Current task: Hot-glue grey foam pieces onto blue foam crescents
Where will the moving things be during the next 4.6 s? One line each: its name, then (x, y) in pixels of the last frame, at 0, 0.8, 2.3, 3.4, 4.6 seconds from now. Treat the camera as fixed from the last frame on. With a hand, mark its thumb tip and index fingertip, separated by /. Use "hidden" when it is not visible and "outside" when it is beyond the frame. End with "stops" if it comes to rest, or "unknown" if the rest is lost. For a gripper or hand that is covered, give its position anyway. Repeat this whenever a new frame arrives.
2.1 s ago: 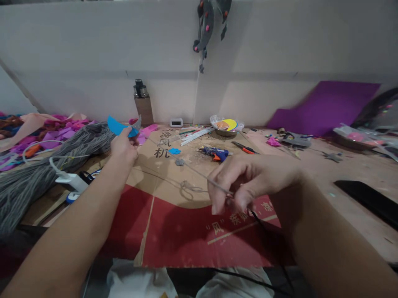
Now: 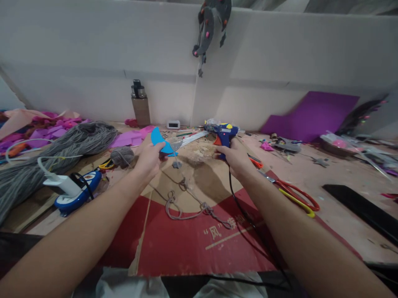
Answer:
blue hot glue gun: (224, 134) (199, 145) (201, 143) (199, 144) hidden
right hand: (216, 147)/(218, 141) (198, 159)/(195, 150) (199, 156)/(196, 144) (198, 158)/(196, 144) (193, 155)/(200, 153)

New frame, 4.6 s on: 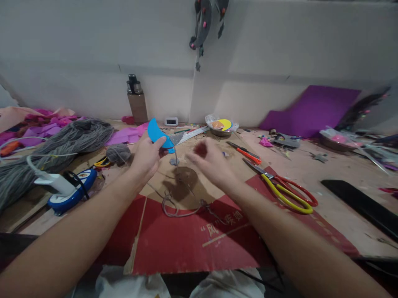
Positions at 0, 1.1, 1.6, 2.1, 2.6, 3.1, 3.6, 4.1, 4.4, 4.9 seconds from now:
blue foam crescent: (158, 136) (179, 147) (181, 145) (184, 146) (184, 146) (184, 147) (184, 146) (184, 145) (182, 143) (180, 143)
left hand: (168, 136)/(164, 140) (186, 153)/(183, 156) (190, 153)/(186, 155) (192, 151)/(191, 153) (194, 155)/(191, 151) (197, 162)/(191, 155) (195, 164)/(193, 150) (197, 163)/(193, 152) (193, 160)/(190, 151) (191, 153)/(188, 149)
right hand: (189, 152)/(196, 149) (191, 148)/(194, 155) (192, 146)/(196, 155) (194, 146)/(198, 154) (195, 144)/(198, 153) (195, 147)/(196, 152) (191, 148)/(197, 157) (192, 151)/(197, 154) (195, 151)/(197, 150) (193, 150)/(188, 143)

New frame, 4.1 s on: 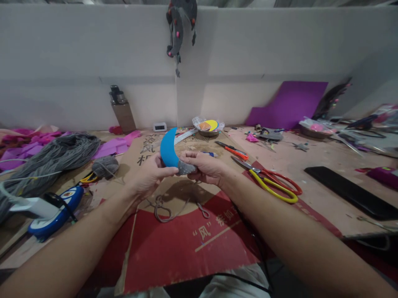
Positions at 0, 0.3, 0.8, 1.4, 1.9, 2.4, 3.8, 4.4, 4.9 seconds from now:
blue foam crescent: (169, 153) (167, 151) (164, 151) (180, 158) (171, 171) (172, 171) (173, 170) (159, 163) (155, 159)
left hand: (182, 169)/(179, 159) (178, 167)/(176, 158) (176, 160)/(174, 157) (170, 150)/(168, 162) (170, 153)/(169, 159) (172, 153)/(171, 161) (177, 159)/(174, 161) (163, 152)/(163, 150) (159, 149)/(157, 145)
right hand: (178, 158)/(184, 160) (180, 157)/(183, 156) (178, 156)/(173, 150) (185, 147)/(191, 152) (174, 159)/(180, 166) (173, 159)/(180, 166) (177, 154)/(181, 161) (174, 162)/(172, 169) (171, 165)/(171, 171)

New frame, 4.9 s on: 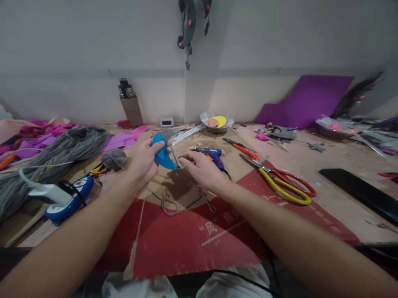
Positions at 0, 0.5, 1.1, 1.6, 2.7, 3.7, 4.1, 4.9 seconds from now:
blue hot glue gun: (213, 156) (212, 155) (208, 137) (194, 138) (191, 141) (194, 139) (191, 143) (194, 140)
left hand: (167, 143)/(165, 139) (164, 142)/(162, 138) (161, 142)/(157, 139) (167, 147)/(160, 142) (167, 150)/(163, 147) stops
right hand: (179, 159)/(178, 166) (209, 156)/(219, 158) (205, 146)/(206, 144) (191, 151)/(195, 141) (191, 155)/(192, 143) (194, 153)/(195, 140) (191, 156)/(192, 142) (194, 153)/(195, 138)

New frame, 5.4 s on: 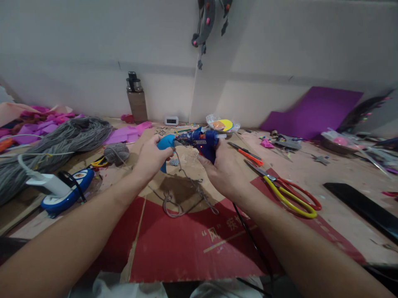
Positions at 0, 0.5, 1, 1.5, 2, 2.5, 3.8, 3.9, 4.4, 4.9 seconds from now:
blue foam crescent: (165, 147) (165, 147) (167, 147) (163, 147) (169, 149) (168, 150) (178, 160) (176, 159) (183, 159) (185, 159)
blue hot glue gun: (204, 141) (204, 141) (206, 139) (219, 139) (224, 145) (232, 154) stops
left hand: (172, 150)/(169, 146) (173, 150)/(169, 146) (175, 151)/(170, 147) (172, 147)/(166, 142) (179, 146)/(173, 142) (179, 149)/(174, 145) (187, 160)/(186, 157) (186, 158)/(184, 155) (190, 164)/(191, 161) (193, 166)/(191, 162)
right hand: (202, 155)/(203, 140) (202, 155)/(203, 140) (203, 154)/(205, 139) (212, 150)/(214, 146) (196, 148)/(203, 143) (189, 154)/(187, 157) (196, 149)/(199, 155) (195, 151)/(198, 158) (196, 150)/(199, 155) (197, 147)/(201, 153)

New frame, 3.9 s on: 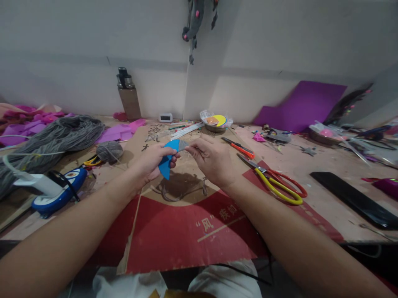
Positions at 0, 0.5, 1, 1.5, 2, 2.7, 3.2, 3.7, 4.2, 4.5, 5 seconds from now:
blue foam crescent: (169, 155) (175, 155) (177, 155) (178, 154) (177, 154) (177, 157) (180, 144) (175, 141) (145, 128) (122, 124) (130, 121)
grey yarn strand: (178, 190) (178, 189) (177, 189) (178, 188) (178, 188) (178, 190) (176, 190) (174, 190) (168, 190) (167, 192) (165, 200)
left hand: (179, 153)/(176, 151) (183, 159)/(184, 157) (185, 161)/(184, 157) (186, 161)/(183, 161) (186, 160)/(183, 158) (182, 157)/(184, 157) (174, 141)/(175, 141) (184, 150)/(182, 153) (156, 132)/(153, 134) (133, 127)/(130, 127) (141, 124)/(138, 126)
right hand: (187, 147)/(191, 153) (189, 145)/(192, 150) (189, 143)/(193, 148) (189, 143)/(195, 151) (188, 143)/(197, 153) (183, 155)/(194, 159) (183, 156)/(194, 157) (182, 155)/(193, 156) (177, 167)/(174, 172) (170, 185)/(160, 190) (208, 153)/(215, 158)

